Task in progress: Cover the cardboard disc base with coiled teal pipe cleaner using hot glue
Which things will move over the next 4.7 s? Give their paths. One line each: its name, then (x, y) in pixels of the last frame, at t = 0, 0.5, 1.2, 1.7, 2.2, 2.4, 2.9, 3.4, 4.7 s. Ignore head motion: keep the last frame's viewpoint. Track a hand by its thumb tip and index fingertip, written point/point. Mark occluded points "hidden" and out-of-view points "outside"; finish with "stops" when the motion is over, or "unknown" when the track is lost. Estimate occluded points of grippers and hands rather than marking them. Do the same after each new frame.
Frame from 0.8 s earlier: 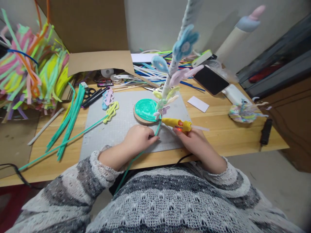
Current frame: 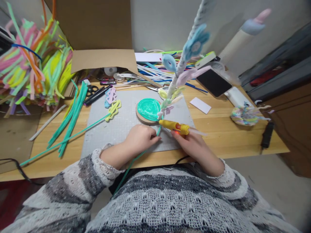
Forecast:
yellow hot glue gun: (176, 127) (175, 127) (165, 125) (155, 121) (150, 122) (153, 123) (196, 118) (191, 112) (195, 115)
teal pipe cleaner: (137, 158) (136, 159) (136, 161) (129, 172) (126, 168) (125, 166) (121, 161) (114, 170) (115, 169)
left hand: (160, 137)/(153, 140) (160, 138)/(153, 140) (159, 137)/(150, 141) (155, 139)/(149, 141) (152, 139)/(147, 142) (152, 140)/(146, 143) (144, 130)/(148, 127) (146, 130)/(149, 131) (149, 131)/(151, 131)
right hand: (172, 131)/(169, 131) (170, 131)/(167, 130) (161, 130)/(159, 130) (152, 126)/(153, 124) (148, 127)/(150, 126) (151, 128)/(151, 128) (194, 120)/(191, 122) (187, 111)/(188, 116) (168, 120)/(157, 115)

